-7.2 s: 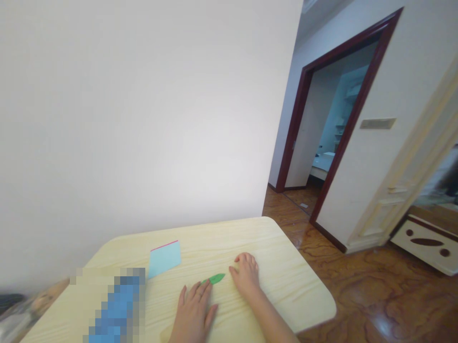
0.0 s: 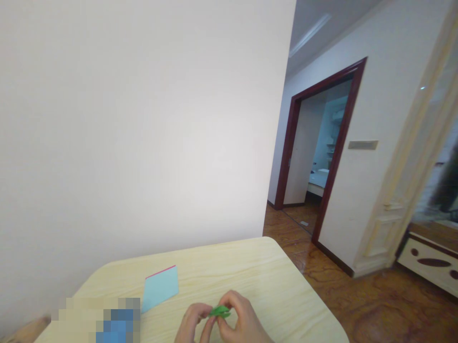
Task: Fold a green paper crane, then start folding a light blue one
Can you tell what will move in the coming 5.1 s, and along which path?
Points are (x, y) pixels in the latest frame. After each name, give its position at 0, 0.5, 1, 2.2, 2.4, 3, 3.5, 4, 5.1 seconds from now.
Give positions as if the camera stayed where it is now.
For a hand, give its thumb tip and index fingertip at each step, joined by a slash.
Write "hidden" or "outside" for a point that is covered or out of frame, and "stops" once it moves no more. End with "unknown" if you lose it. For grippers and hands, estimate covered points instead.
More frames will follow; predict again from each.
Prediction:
green folded paper crane: (220, 312) (222, 314) (219, 318) (215, 322) (215, 324) (216, 330) (216, 330) (217, 329) (215, 325)
right hand: (225, 319)/(221, 314) (228, 323)/(221, 319) (224, 326)/(220, 328) (221, 318)/(218, 305) (220, 323)/(219, 314) (220, 328)/(217, 330) outside outside (224, 328)/(225, 325)

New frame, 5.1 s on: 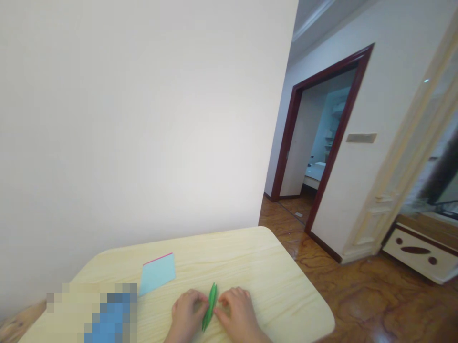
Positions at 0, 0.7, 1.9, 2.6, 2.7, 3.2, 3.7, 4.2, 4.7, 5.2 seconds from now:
green folded paper crane: (210, 306) (206, 307) (205, 311) (205, 312) (205, 313) (206, 313) (205, 312) (202, 310) (205, 303) (208, 312)
left hand: (205, 303)/(207, 303) (202, 302)/(205, 301) (203, 309)/(208, 311) (204, 315)/(211, 306) (205, 315)/(211, 307) (202, 317)/(211, 310) (204, 317)/(210, 310) (203, 299)/(202, 309) (202, 298)/(205, 303) (206, 312)/(213, 311)
right hand: (219, 308)/(220, 306) (211, 304)/(211, 299) (210, 307)/(205, 309) (211, 313)/(206, 314) (211, 314)/(206, 314) (211, 318)/(206, 323) (212, 313)/(204, 317) (207, 335)/(205, 304) (208, 297)/(207, 286) (209, 307)/(208, 307)

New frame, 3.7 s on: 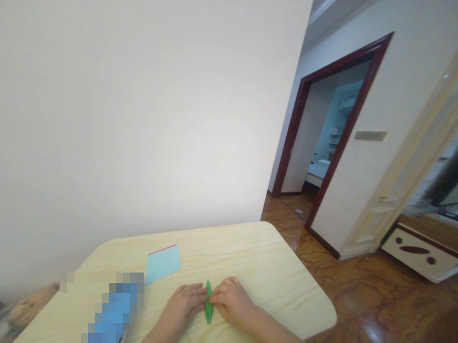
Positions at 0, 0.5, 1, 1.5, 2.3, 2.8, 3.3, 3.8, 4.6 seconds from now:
green folded paper crane: (208, 302) (206, 300) (209, 294) (211, 303) (213, 289) (212, 288) (211, 287) (213, 294) (211, 290)
left hand: (207, 307)/(214, 301) (207, 290)/(206, 299) (206, 289)/(209, 294) (210, 302)/(217, 302) (212, 299)/(215, 296) (209, 292)/(212, 294) (208, 294)/(210, 282) (212, 305)/(218, 287) (202, 310)/(213, 281)
right hand: (215, 303)/(207, 307) (211, 324)/(209, 294) (211, 289)/(210, 277) (213, 298)/(211, 298) (218, 295)/(216, 295) (217, 288)/(218, 289) (216, 288)/(219, 285) (215, 288)/(220, 284) (213, 297)/(214, 294)

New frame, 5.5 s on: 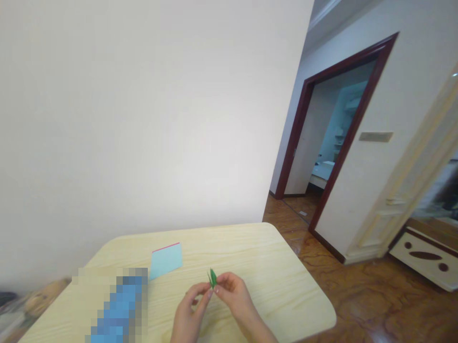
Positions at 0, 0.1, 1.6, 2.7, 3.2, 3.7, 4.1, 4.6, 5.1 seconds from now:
green folded paper crane: (213, 279) (213, 280) (213, 290) (214, 293) (214, 293) (214, 293) (215, 298) (218, 304) (219, 303)
left hand: (212, 291)/(212, 289) (213, 291)/(213, 287) (209, 296)/(215, 293) (208, 299)/(211, 293) (209, 301)/(211, 295) (210, 303)/(212, 303) (213, 306)/(219, 303) (215, 310)/(220, 308) (217, 315)/(220, 305)
right hand: (214, 288)/(218, 282) (214, 289)/(217, 283) (221, 294)/(216, 289) (219, 297)/(219, 291) (220, 300)/(218, 297) (220, 300)/(216, 298) (220, 302)/(216, 304) (223, 304)/(214, 306) (223, 310)/(215, 305)

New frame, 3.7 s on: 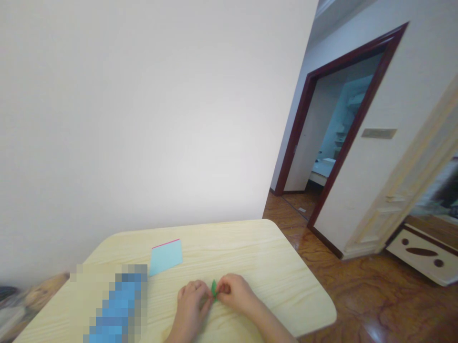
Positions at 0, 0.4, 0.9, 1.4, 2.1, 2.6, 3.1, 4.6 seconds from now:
green folded paper crane: (214, 289) (216, 294) (218, 300) (219, 299) (212, 291) (211, 294) (211, 292) (214, 288)
left hand: (210, 299)/(212, 299) (213, 302)/(219, 299) (215, 306)/(221, 303) (217, 311)/(221, 301) (209, 284)/(213, 283) (209, 293)/(217, 290) (210, 294)/(215, 288) (209, 285)/(209, 287)
right hand: (220, 296)/(216, 294) (221, 298)/(216, 299) (223, 300)/(214, 302) (223, 306)/(216, 301) (218, 284)/(216, 290) (215, 289)/(213, 288) (214, 293)/(212, 293) (215, 280)/(216, 281)

